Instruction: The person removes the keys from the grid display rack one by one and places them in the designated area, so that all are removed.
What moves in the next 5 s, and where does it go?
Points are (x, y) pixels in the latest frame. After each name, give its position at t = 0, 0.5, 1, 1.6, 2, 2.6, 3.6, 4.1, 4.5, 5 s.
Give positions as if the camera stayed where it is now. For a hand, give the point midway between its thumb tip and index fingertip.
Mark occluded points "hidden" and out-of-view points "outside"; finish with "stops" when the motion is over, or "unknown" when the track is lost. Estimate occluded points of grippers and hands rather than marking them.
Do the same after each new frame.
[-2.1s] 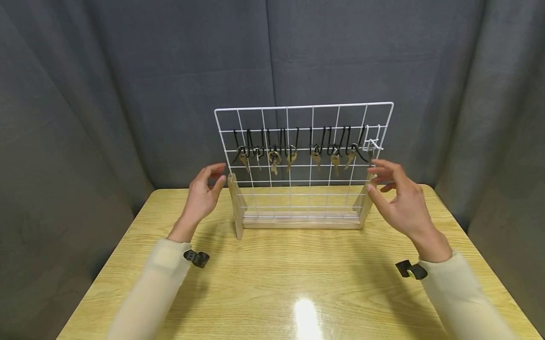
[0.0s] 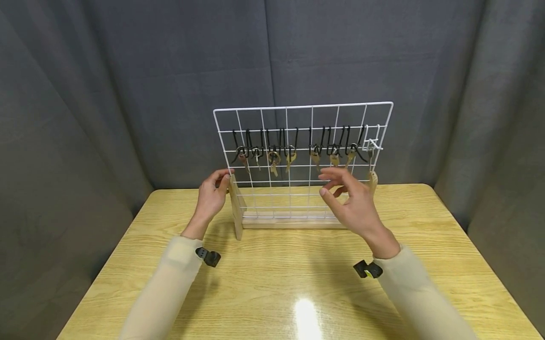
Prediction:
right hand: (319, 180) (305, 184) (293, 184) (280, 182) (272, 182) (261, 181) (250, 173) (248, 166) (247, 163) (246, 162)

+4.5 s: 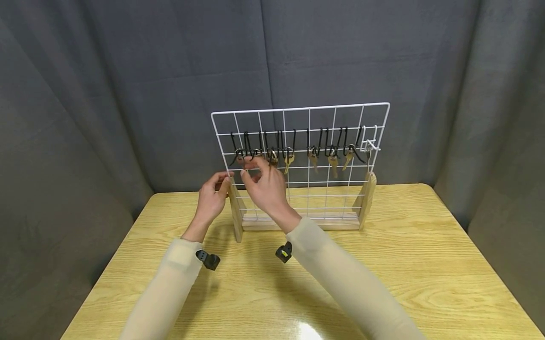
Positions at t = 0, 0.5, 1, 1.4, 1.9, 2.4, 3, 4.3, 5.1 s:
round-headed silver key on a ring: (240, 160) (240, 160) (241, 161) (239, 163) (237, 164) (235, 169) (234, 174) (232, 182) (238, 196)
right hand: (246, 166) (244, 165) (243, 166) (241, 167) (241, 168) (241, 171) (241, 175) (238, 183) (243, 194)

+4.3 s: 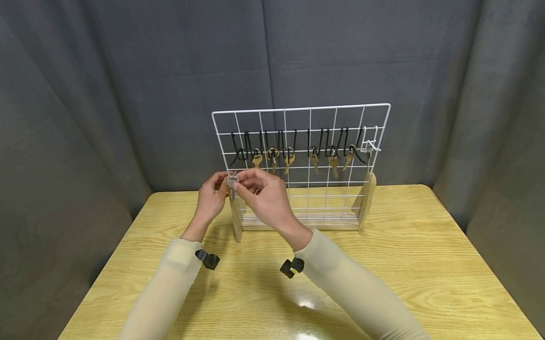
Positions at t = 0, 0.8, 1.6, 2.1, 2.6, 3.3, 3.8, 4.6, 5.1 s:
round-headed silver key on a ring: (232, 181) (238, 195) (246, 208) (248, 218) (250, 226) (251, 239) (252, 246) (254, 250) (256, 252)
right hand: (238, 183) (244, 193) (252, 203) (254, 213) (254, 221) (256, 233) (257, 239) (260, 243) (261, 245)

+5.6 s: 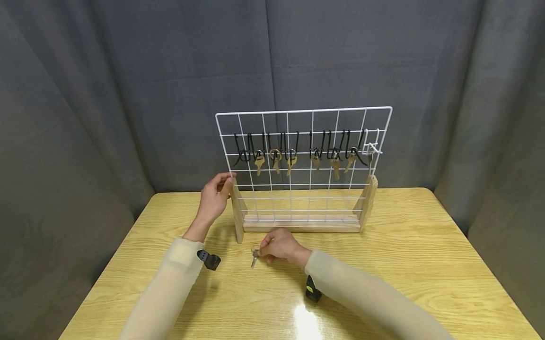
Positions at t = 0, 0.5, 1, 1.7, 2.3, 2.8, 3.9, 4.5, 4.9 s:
right hand: (262, 248) (262, 244) (262, 238) (262, 230) (261, 217) (262, 205) (265, 179) (264, 171) (263, 170)

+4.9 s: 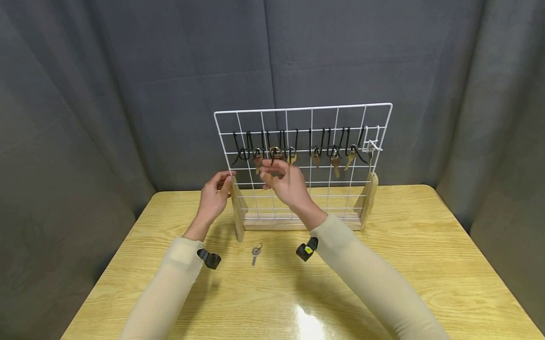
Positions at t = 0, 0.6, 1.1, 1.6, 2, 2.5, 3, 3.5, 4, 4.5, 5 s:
shiny angular-headed key on a ring: (257, 161) (257, 162) (256, 161) (257, 161) (256, 163) (256, 167) (255, 171) (254, 174) (253, 186) (257, 198) (259, 208)
right hand: (263, 169) (261, 169) (260, 167) (260, 166) (261, 166) (260, 168) (259, 171) (259, 175) (258, 183) (261, 194) (264, 205)

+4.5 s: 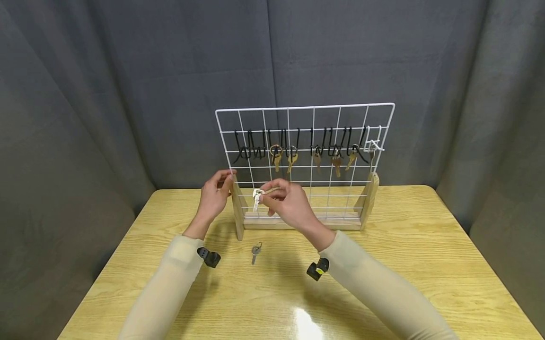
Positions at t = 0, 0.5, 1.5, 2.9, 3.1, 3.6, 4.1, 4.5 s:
shiny angular-headed key on a ring: (257, 196) (259, 207) (262, 233) (264, 250) stops
right hand: (262, 193) (265, 204) (266, 228) (269, 244) (270, 244) (271, 245) (272, 242) (273, 237)

